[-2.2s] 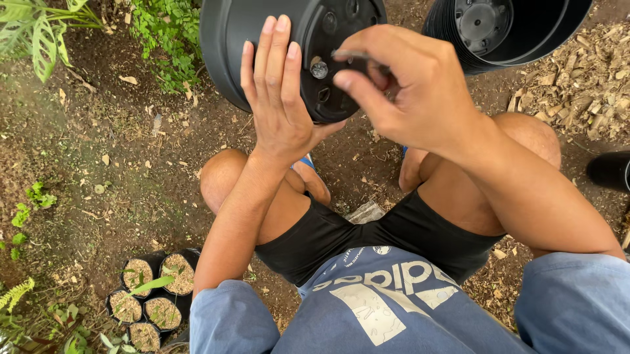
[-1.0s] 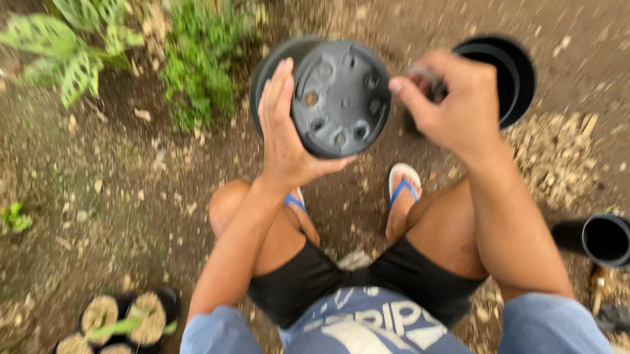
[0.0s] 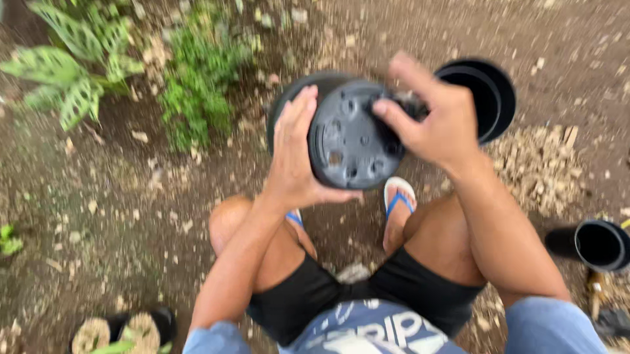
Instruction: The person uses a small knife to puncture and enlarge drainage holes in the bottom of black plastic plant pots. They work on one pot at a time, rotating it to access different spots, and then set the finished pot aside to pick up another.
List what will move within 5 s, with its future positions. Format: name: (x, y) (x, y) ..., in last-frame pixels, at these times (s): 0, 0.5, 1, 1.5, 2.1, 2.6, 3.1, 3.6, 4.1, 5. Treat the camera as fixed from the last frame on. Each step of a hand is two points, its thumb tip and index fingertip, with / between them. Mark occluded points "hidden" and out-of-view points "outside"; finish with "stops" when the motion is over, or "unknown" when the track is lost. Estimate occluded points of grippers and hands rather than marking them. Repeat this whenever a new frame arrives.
black plastic plant pot: (338, 130) (318, 127) (311, 129) (304, 129) (302, 119) (304, 113) (285, 103) (280, 109) (275, 107) (315, 124)
small black-handled curved knife: (415, 106) (360, 129) (353, 129) (352, 135) (356, 142) (373, 183) (356, 192) (345, 181) (356, 197) (372, 116)
left hand: (359, 189)/(311, 101) (354, 184)/(317, 106) (351, 182)/(320, 107) (340, 188)/(324, 115) (343, 168)/(323, 119) (348, 156)/(315, 122) (326, 155)/(303, 130) (329, 155)/(297, 128) (320, 165)/(299, 134) (351, 178)/(292, 109)
right hand: (378, 104)/(395, 65) (368, 135)/(370, 131) (371, 138)/(360, 120) (365, 145)/(363, 138) (357, 145)/(358, 146) (347, 152)/(344, 169) (340, 154)/(331, 174) (336, 184)/(332, 182) (343, 163)/(324, 181) (382, 125)/(371, 110)

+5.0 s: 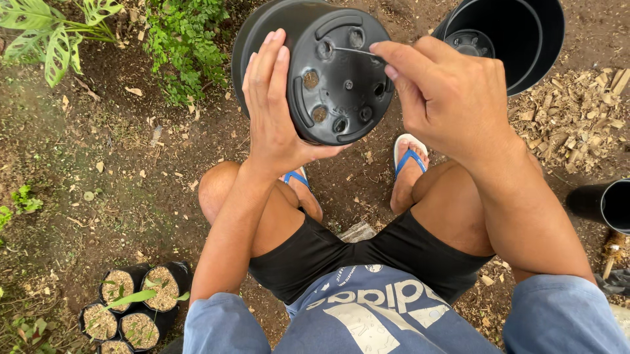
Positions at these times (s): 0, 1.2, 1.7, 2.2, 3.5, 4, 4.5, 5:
black plastic plant pot: (311, 71) (289, 62) (268, 55) (270, 57) (278, 63) (284, 67) (270, 68) (277, 70)
small black-handled curved knife: (382, 59) (377, 94) (373, 123) (364, 132) (400, 118) (416, 128) (420, 128) (408, 138)
left hand: (356, 137)/(280, 52) (338, 120)/(309, 72) (310, 100)/(300, 78) (316, 106)/(306, 82) (311, 116)/(304, 105) (311, 115)/(315, 114) (305, 117)/(309, 119) (306, 117)/(312, 116)
right hand: (394, 70)/(380, 50) (379, 93)/(365, 73) (366, 98)/(336, 113) (355, 105)/(336, 121) (396, 85)/(361, 109) (398, 94)/(368, 116) (408, 99)/(371, 119) (386, 112)/(362, 124)

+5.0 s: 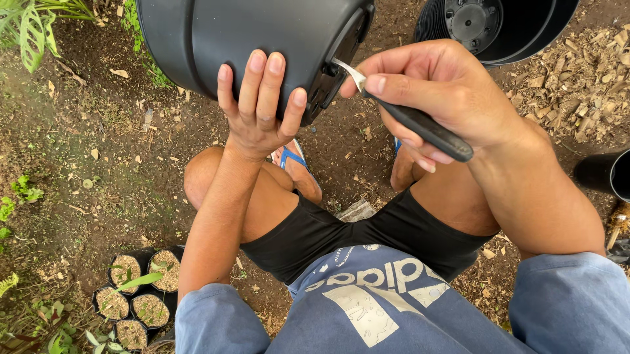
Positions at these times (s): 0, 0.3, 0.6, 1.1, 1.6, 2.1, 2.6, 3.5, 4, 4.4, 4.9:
black plastic plant pot: (256, 37) (261, 39) (264, 39) (265, 31) (277, 33) (252, 33) (250, 32) (245, 25) stops
small black-handled curved knife: (402, 110) (386, 130) (375, 129) (379, 53) (383, 12) (382, 26) (369, 46) (376, 82) (375, 88) (384, 76) (381, 57)
left hand: (293, 90)/(297, 89) (296, 93)/(301, 85) (299, 92)/(304, 80) (330, 91)/(266, 41) (335, 107)/(243, 31) (293, 76)/(300, 59) (296, 82)/(294, 59) (305, 81)/(280, 59) (303, 80)/(283, 63) (305, 80)/(286, 64) (313, 84)/(270, 49)
right hand: (376, 81)/(350, 95) (359, 99)/(344, 100) (355, 112)/(347, 106) (371, 60)/(375, 53) (392, 20)/outside (389, 48)/(386, 11) (369, 53)/(357, 54) (358, 45)/(333, 51) (358, 53)/(333, 54) (370, 38)/(338, 52) (376, 64)/(354, 43)

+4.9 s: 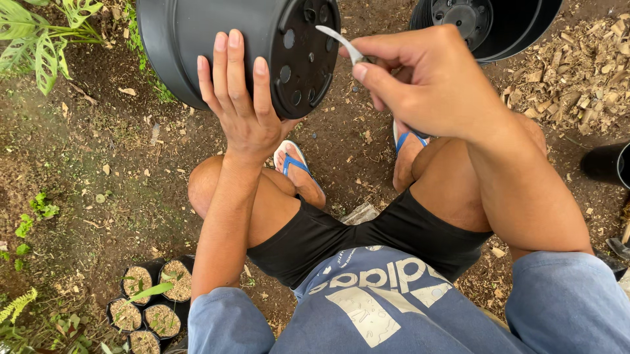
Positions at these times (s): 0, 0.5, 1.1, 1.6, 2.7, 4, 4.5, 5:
black plastic plant pot: (239, 41) (246, 43) (260, 49) (259, 49) (257, 57) (220, 51) (219, 49) (230, 53)
small black-handled curved knife: (364, 63) (363, 57) (365, 68) (351, 49) (353, 30) (380, 77) (391, 73) (393, 65)
left hand: (304, 92)/(259, 61) (311, 98)/(262, 64) (318, 106)/(279, 68) (318, 109)/(271, 64) (312, 124)/(242, 51) (287, 101)/(262, 95) (289, 95)/(240, 90) (298, 96)/(239, 92)
right hand: (359, 69)/(338, 51) (359, 62)/(342, 49) (356, 75)/(339, 51) (368, 72)/(355, 40) (381, 46)/(362, 23) (365, 38)/(332, 56) (374, 32)/(338, 53) (373, 23)/(340, 38)

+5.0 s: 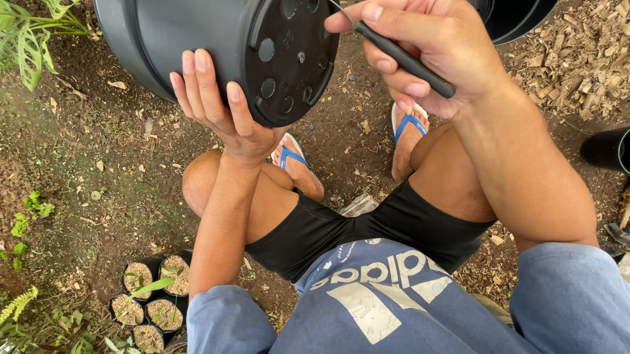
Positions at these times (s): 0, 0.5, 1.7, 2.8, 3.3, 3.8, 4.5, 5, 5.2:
black plastic plant pot: (219, 41) (235, 47) (232, 30) (196, 41) (204, 37) (221, 48) (222, 46) (230, 45) (232, 43)
small black-handled curved knife: (392, 51) (386, 85) (358, 36) (372, 62) (375, 61) (359, 45) (370, 54) (363, 51) (364, 55)
left hand: (292, 86)/(230, 84) (294, 93)/(254, 87) (293, 94)/(165, 35) (273, 86)/(220, 82) (284, 89)/(226, 82) (287, 83)/(249, 79) (296, 87)/(249, 74) (294, 88)/(261, 78) (293, 91)/(266, 80)
right hand: (371, 6)/(335, 23) (360, 55)/(338, 40) (356, 44)/(343, 21) (361, 42)/(343, 62) (363, 33)/(344, 56) (358, 44)/(347, 47) (368, 37)/(353, 55) (369, 58)/(358, 62) (362, 62)/(364, 68)

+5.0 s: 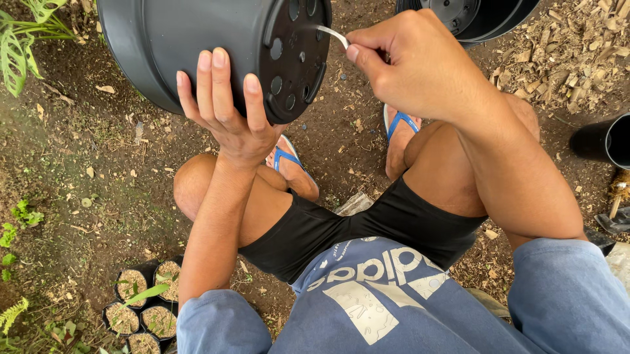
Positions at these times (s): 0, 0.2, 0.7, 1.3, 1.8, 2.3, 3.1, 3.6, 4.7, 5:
black plastic plant pot: (217, 43) (218, 41) (208, 30) (233, 28) (211, 15) (206, 16) (218, 24) (226, 26) (235, 43) (238, 43)
small black-handled curved knife: (352, 47) (354, 52) (334, 39) (356, 23) outside (333, 44) (336, 54) (333, 54) (332, 66) (336, 70)
left hand: (284, 87)/(250, 77) (283, 90)/(254, 78) (292, 88)/(227, 60) (313, 98)/(208, 50) (299, 81)/(156, 39) (292, 81)/(147, 23) (299, 86)/(179, 22) (303, 87)/(193, 22) (298, 106)/(206, 22) (294, 100)/(212, 24)
right hand: (359, 54)/(348, 59) (352, 59)/(354, 64) (346, 60)/(346, 40) (330, 33)/(329, 9) outside (344, 59)/(326, 35) (348, 63)/(329, 33) (352, 62)/(331, 39) (357, 74)/(332, 56) (352, 73)/(337, 58)

